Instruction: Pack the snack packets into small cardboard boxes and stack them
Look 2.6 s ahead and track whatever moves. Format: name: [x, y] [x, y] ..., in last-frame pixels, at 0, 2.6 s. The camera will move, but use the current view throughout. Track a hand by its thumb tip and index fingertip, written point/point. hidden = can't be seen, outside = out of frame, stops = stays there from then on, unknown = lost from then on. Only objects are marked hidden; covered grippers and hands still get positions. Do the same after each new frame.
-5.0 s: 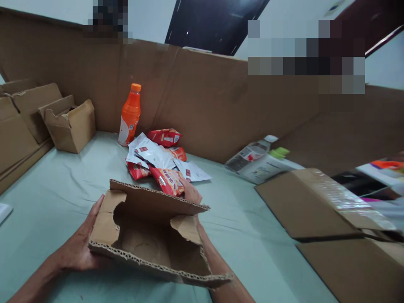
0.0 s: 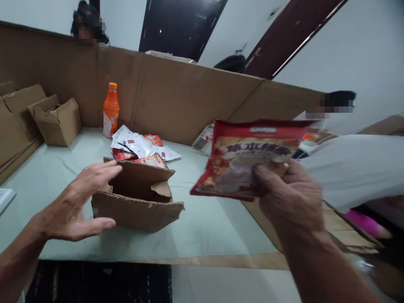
red snack packet: [249, 160] [142, 204]
left hand: [112, 215]/[120, 171] [109, 211]/[111, 218]

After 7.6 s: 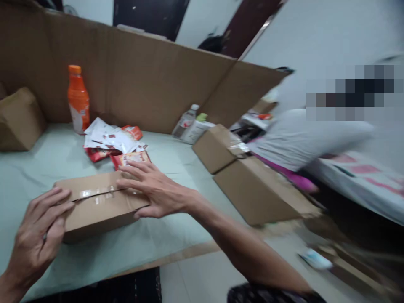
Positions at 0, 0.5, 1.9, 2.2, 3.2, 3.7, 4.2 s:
small cardboard box: [101, 205] [135, 243] [203, 155] stops
small cardboard box: [19, 120] [19, 120] [19, 120] [23, 129] [114, 223] [117, 223] [119, 219]
red snack packet: [131, 158] [131, 158] [134, 170] [135, 172] [138, 171] [141, 169] [216, 113]
left hand: [64, 217]/[79, 205] [94, 256]/[107, 231] [94, 189]/[90, 167] [24, 136]/[0, 116] [15, 273]/[44, 282] [28, 278]/[56, 278] [39, 270]/[59, 265]
right hand: [132, 219]/[115, 187] [169, 274]/[142, 226] [142, 168]/[147, 163] [143, 170]/[150, 166] [158, 171]/[161, 162] [140, 174]/[142, 169] [195, 151]/[199, 145]

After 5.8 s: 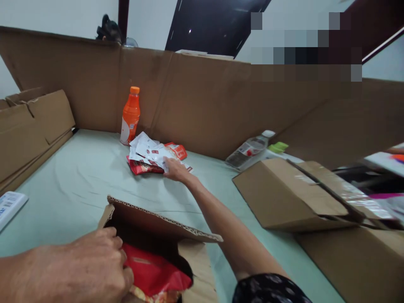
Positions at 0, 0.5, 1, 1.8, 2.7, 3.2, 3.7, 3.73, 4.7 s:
small cardboard box: hidden [162, 269] [165, 283] [160, 260] [167, 266] [165, 265] [163, 265] [164, 265] [146, 257]
white Super Meal packet: [164, 157] [193, 153] [175, 220] [146, 248] [146, 248] hidden hidden hidden hidden
white Super Meal packet: hidden hidden hidden hidden [270, 140] [150, 245] [145, 252] [146, 248] hidden
right hand: [159, 164]/[160, 157] [204, 158]/[200, 159] [232, 264]/[210, 265] [174, 164]/[165, 163] [265, 176]/[253, 170] [179, 250]/[170, 259] [166, 249]/[145, 235] [176, 248]/[153, 233] outside/[171, 260]

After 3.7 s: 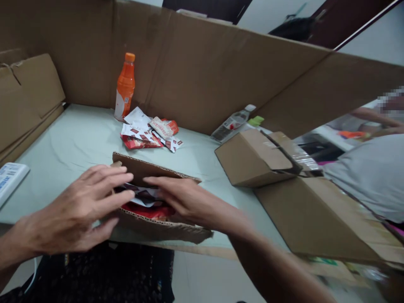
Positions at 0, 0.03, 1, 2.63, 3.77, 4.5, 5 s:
small cardboard box: [158, 202] [158, 202] [145, 199] [286, 203] stops
small cardboard box: [13, 103] [13, 103] hidden hidden hidden [132, 184] [142, 194]
left hand: [112, 210]/[135, 200] [108, 207]/[131, 194] [112, 193]/[122, 187] [126, 191]/[132, 184] unknown
right hand: [159, 193]/[143, 186] [167, 190]/[149, 183] [174, 243]/[163, 200] [247, 203]/[246, 192] [116, 178]/[114, 169] [158, 148]/[154, 136] unknown

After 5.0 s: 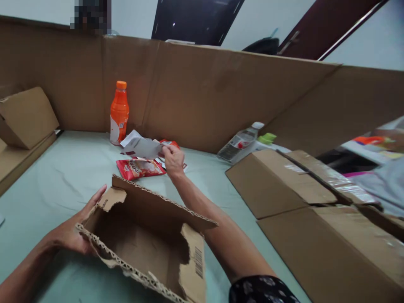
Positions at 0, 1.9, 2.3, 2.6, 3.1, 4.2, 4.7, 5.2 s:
small cardboard box: [145, 242] [134, 209] [139, 221] [149, 227] [151, 225] [158, 252] [150, 242] [149, 243]
red snack packet: [140, 169] [194, 226] [364, 175] [155, 200] [155, 241] [159, 269] [159, 269] hidden
white Super Meal packet: hidden [147, 173] [147, 173] [147, 173] [147, 173] [144, 167] [252, 152] [140, 230]
left hand: [97, 259]/[102, 186] [106, 246]/[108, 199] [97, 282]/[107, 230] [113, 271]/[119, 276] [91, 251]/[94, 242] [109, 289]/[137, 245] [109, 291]/[146, 286] outside/[132, 295]

